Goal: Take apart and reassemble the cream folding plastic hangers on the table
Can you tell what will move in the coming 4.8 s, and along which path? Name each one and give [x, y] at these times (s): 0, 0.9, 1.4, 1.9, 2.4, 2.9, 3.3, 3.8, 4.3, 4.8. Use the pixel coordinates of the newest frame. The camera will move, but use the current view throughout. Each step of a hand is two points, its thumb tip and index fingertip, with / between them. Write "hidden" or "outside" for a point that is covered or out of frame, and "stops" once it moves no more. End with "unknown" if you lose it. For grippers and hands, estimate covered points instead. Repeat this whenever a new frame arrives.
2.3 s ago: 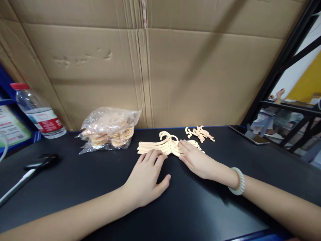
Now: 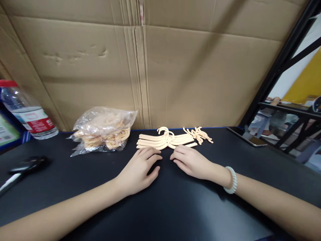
cream folding plastic hanger: [167, 145] [168, 145] [168, 148] [168, 148] [167, 153] [168, 152] [165, 145] [163, 144] [163, 145] [163, 148]
cream notched hanger end piece: hidden hidden [205, 135] [205, 129] [200, 132] [197, 133] [194, 136] [199, 135] [198, 138] [195, 139]
left hand: [158, 166]/[164, 160] [158, 165]/[161, 150] [157, 164]/[159, 151] [157, 162]/[159, 152] [154, 161]/[158, 160] [155, 159]/[157, 161] [154, 157]/[159, 153] [153, 154]/[157, 151] stops
right hand: [176, 159]/[171, 162] [206, 129]/[205, 132] [205, 135]/[212, 140] [210, 125]/[212, 129] [203, 131]/[204, 131] [198, 133]/[196, 131] [195, 138]/[199, 139] [193, 147]/[195, 143] [195, 150]/[197, 147] [193, 153]/[196, 148]

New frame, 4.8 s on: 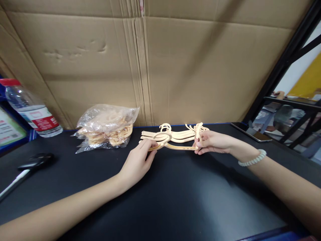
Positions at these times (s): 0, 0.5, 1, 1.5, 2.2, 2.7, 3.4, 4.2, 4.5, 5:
cream folding plastic hanger: [165, 144] [165, 143] [164, 138] [164, 138] [172, 157] [170, 161] [168, 156] [169, 159] stops
cream notched hanger end piece: [198, 135] [198, 131] [200, 129] [202, 136] [227, 170] [227, 170] [217, 159] [215, 155] stops
left hand: [155, 150]/[158, 149] [154, 151]/[157, 149] [155, 150]/[158, 147] [154, 150]/[157, 144] [159, 161]/[163, 154] [160, 167]/[161, 164] [160, 161]/[159, 161] [147, 143]/[150, 143] stops
right hand: [196, 149]/[199, 144] [192, 146]/[196, 140] [191, 143]/[196, 138] [200, 124]/[200, 130] [204, 122]/[210, 131] [202, 159]/[204, 155] [200, 164]/[205, 160] [210, 131]/[210, 132] [213, 130]/[209, 129] [206, 131]/[204, 131]

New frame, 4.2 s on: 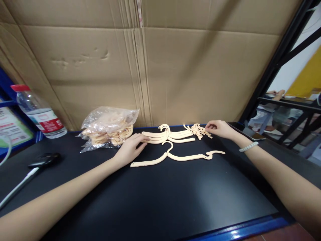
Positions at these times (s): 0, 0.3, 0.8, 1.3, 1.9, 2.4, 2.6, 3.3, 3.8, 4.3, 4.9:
cream folding plastic hanger: [168, 139] [168, 139] [168, 138] [166, 140] [165, 140] [165, 139] [165, 138] [161, 131] [159, 130] [159, 132] [160, 133]
cream notched hanger end piece: hidden hidden [204, 129] [204, 124] [206, 122] [204, 123] [200, 119] [195, 120] [198, 119] [197, 124] [194, 128]
right hand: [206, 130]/[206, 131] [210, 129]/[206, 129] [203, 131]/[201, 131] [207, 123]/[204, 126] [208, 113]/[208, 117] [204, 115]/[203, 118] [204, 117]/[202, 119] [196, 128]/[196, 126] [194, 127]/[193, 124] [190, 132]/[192, 132] [188, 135]/[190, 135]

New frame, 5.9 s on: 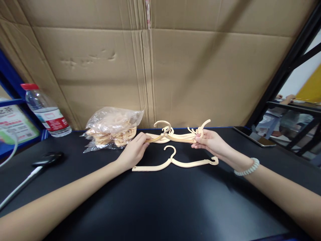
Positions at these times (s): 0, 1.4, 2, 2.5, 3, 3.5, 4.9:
cream folding plastic hanger: [164, 135] [164, 131] [160, 126] [161, 129] [168, 139] [172, 166] [171, 163]
cream notched hanger end piece: [201, 129] [205, 130] [207, 127] [205, 130] [210, 142] [216, 157] [213, 157]
left hand: [148, 142]/[152, 142] [149, 143]/[154, 143] [147, 139]/[151, 138] [147, 140]/[150, 139] [148, 143]/[151, 145] [146, 173]/[146, 174] [148, 147]/[144, 152]
right hand: [192, 138]/[197, 138] [192, 137]/[197, 135] [200, 128]/[197, 129] [207, 129]/[204, 127] [213, 145]/[213, 143] [219, 157]/[220, 153] unknown

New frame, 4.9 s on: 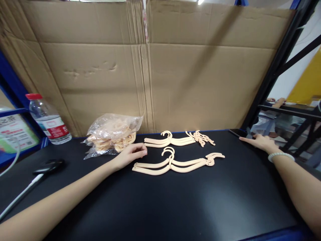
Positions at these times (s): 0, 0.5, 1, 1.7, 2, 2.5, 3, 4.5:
cream notched hanger end piece: hidden hidden hidden hidden [199, 136] [200, 135] [205, 132] [207, 123]
left hand: [148, 151]/[144, 156] [148, 150]/[145, 154] [146, 147]/[147, 148] [145, 148]/[150, 145] [146, 149]/[148, 147] [146, 149]/[146, 149] [145, 147]/[144, 148] [146, 147]/[140, 149]

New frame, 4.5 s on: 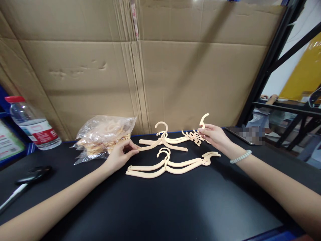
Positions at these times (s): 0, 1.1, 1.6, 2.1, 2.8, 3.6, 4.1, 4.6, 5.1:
cream folding plastic hanger: [162, 141] [158, 137] [160, 140] [160, 142] [157, 136] [165, 161] [166, 160] [167, 160] [167, 157]
cream notched hanger end piece: [203, 123] [196, 134] [195, 135] [194, 133] [195, 132] [208, 150] [208, 156] [209, 154] [209, 151]
left hand: [141, 150]/[135, 151] [136, 147]/[141, 146] [137, 147]/[141, 146] [137, 147]/[141, 147] [142, 150]/[143, 149] [137, 168]/[133, 169] [138, 175]/[128, 177] [144, 184]/[136, 175] [145, 197]/[149, 171]
right hand: [197, 130]/[200, 127] [190, 142]/[190, 144] [189, 144]/[191, 144] [186, 144]/[192, 142] [185, 140]/[189, 140] [211, 149]/[209, 148] [211, 161]/[211, 158] [214, 160]/[215, 157] [215, 158]/[216, 156]

